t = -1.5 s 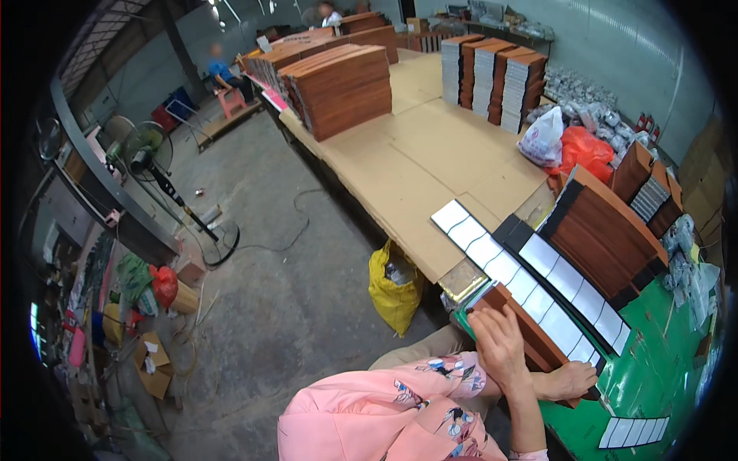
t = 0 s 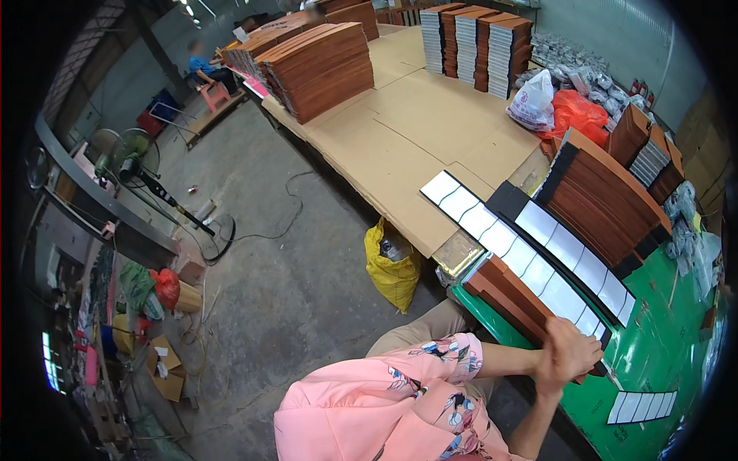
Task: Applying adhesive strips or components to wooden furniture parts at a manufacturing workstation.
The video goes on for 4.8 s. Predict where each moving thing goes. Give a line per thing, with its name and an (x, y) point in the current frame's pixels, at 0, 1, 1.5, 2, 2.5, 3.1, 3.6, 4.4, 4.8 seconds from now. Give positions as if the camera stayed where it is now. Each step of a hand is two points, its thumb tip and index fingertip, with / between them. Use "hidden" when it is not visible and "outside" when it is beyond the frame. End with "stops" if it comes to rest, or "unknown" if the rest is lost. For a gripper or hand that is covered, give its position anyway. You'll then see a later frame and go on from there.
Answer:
curved reddish-brown wooden panel: (522, 295) (533, 309) (549, 321) (544, 318) stops
small black adhesive pad: (598, 370) (600, 375) (600, 370) (599, 364) (614, 371) (599, 364) stops
right hand: (553, 340)/(557, 327) (601, 379)/(606, 372) (600, 382)/(610, 375) (600, 376)/(609, 370) (613, 381)/(623, 374) (601, 376)/(609, 368) stops

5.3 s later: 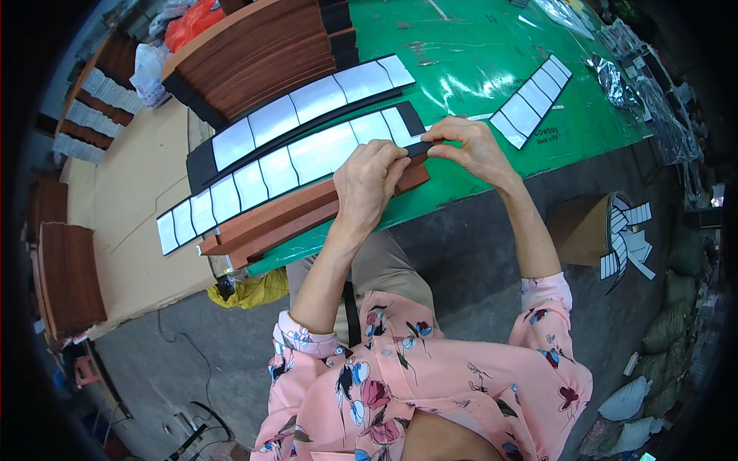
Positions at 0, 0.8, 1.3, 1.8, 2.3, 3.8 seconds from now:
left hand: (404, 163)/(400, 155) (406, 162)/(401, 148) (404, 163)/(400, 150) (404, 165)/(408, 151) (410, 172)/(412, 150) (230, 267)/(221, 254)
right hand: (431, 154)/(428, 139) (433, 151)/(433, 134) (433, 154)/(432, 139) (432, 156)/(430, 139) (437, 163)/(422, 139) (429, 138)/(425, 129)

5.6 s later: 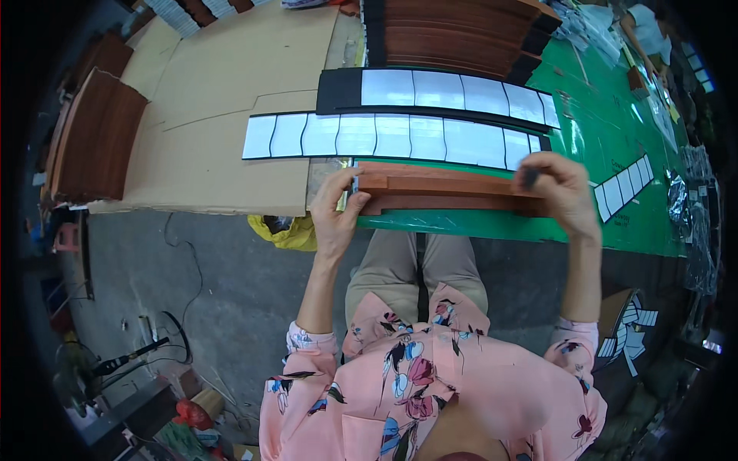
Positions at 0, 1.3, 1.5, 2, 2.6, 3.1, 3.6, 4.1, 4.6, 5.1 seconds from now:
curved reddish-brown wooden panel: (447, 184) (471, 186) (473, 184) (471, 184) (476, 188) (491, 185) (467, 187) outside outside hidden
small black adhesive pad: hidden (538, 187) (540, 187) (539, 186) (547, 190) (576, 196) (571, 202) (559, 18) (553, 19) hidden
small black adhesive pad: (529, 179) (375, 183) (376, 181) (375, 182) (380, 182) (382, 182) (347, 188) outside outside hidden
left hand: (369, 191)/(357, 170) (377, 195)/(370, 173) (379, 194)/(371, 172) (379, 194)/(371, 172) (374, 191)/(368, 171) (365, 188)/(367, 176) (328, 181)/(334, 169) outside outside (337, 52)/(337, 27)
right hand: (538, 176)/(527, 161) (390, 191)/(386, 173) (390, 189)/(386, 171) (389, 190)/(385, 173) (400, 187)/(394, 167) (442, 186)/(435, 164) (573, 191)/(570, 185) (567, 22)/(566, 13) (558, 20)/(557, 11) (569, 98)/(575, 78)

